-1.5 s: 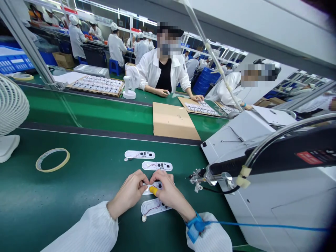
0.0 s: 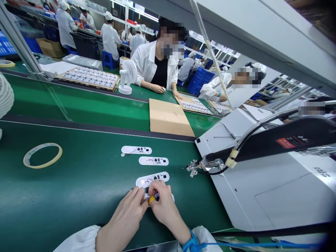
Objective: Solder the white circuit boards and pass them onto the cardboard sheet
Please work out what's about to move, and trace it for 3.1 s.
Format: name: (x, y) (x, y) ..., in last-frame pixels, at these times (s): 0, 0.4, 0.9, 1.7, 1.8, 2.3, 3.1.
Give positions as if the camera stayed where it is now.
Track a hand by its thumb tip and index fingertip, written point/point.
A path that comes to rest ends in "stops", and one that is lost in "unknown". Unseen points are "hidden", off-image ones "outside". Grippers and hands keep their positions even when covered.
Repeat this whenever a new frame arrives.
left hand: (137, 203)/(145, 207) (140, 200)/(143, 205) (142, 202)/(146, 207) (145, 202)/(153, 203) (145, 202)/(153, 203) (145, 201)/(150, 207) (140, 203)/(143, 207)
right hand: (158, 203)/(152, 197) (148, 203)/(146, 204) (154, 202)/(150, 202) (155, 205)/(151, 203) stops

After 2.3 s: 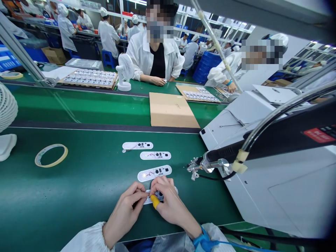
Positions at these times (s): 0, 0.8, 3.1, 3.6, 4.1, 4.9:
white oval circuit board: (138, 146) (138, 146) (138, 146) (138, 146) (140, 148) (138, 153)
white oval circuit board: (155, 155) (155, 155) hidden (168, 109) (168, 109) hidden
white oval circuit board: (158, 195) (157, 196) (162, 101) (162, 101) (162, 101) hidden

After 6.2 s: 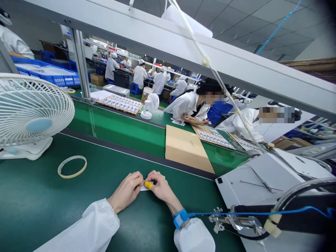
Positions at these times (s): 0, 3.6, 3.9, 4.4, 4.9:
white oval circuit board: (144, 186) (156, 209) stops
white oval circuit board: hidden (143, 157) (154, 187) (151, 185) (149, 186)
left hand: (139, 183)/(141, 189) (145, 161)/(145, 159) (151, 191)/(154, 180) (143, 180)/(145, 185) (142, 180)/(147, 184)
right hand: (143, 181)/(145, 182) (150, 205)/(152, 201) (163, 186)/(158, 182) (149, 180)/(151, 181) (148, 178)/(149, 176)

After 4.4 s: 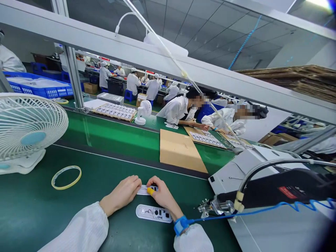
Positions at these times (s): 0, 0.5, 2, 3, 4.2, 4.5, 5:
white oval circuit board: (154, 213) (154, 213) (154, 213) (154, 213) (158, 236) (164, 242) (165, 251)
white oval circuit board: (146, 190) (145, 190) (144, 190) (144, 191) (162, 219) (167, 224) (167, 229)
black corded soldering tool with feeder: (276, 194) (276, 194) (276, 194) (276, 194) (276, 194) (303, 218) (290, 218)
left hand: (138, 185)/(140, 190) (138, 185)/(142, 188) (141, 187)/(143, 190) (138, 188)/(141, 189) (151, 231)/(161, 216) (160, 241)/(170, 229) (158, 248)/(170, 234)
right hand: (145, 184)/(147, 185) (144, 182)/(145, 181) (141, 185)/(144, 186) (140, 186)/(143, 186) (279, 241)/(305, 233) (263, 210)/(249, 200) (260, 213)/(245, 199)

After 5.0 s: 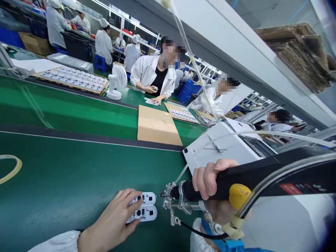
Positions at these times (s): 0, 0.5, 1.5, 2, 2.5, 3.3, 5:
black corded soldering tool with feeder: (257, 181) (245, 177) (249, 201) (245, 194) (256, 220) (247, 212) hidden
left hand: (134, 216)/(146, 203) (135, 215)/(146, 203) (138, 219)/(145, 208) stops
right hand: (234, 183)/(220, 170) (214, 178)/(208, 168) (238, 209)/(224, 183) (228, 200)/(216, 182) (266, 214)/(252, 193) (230, 205)/(220, 192) unknown

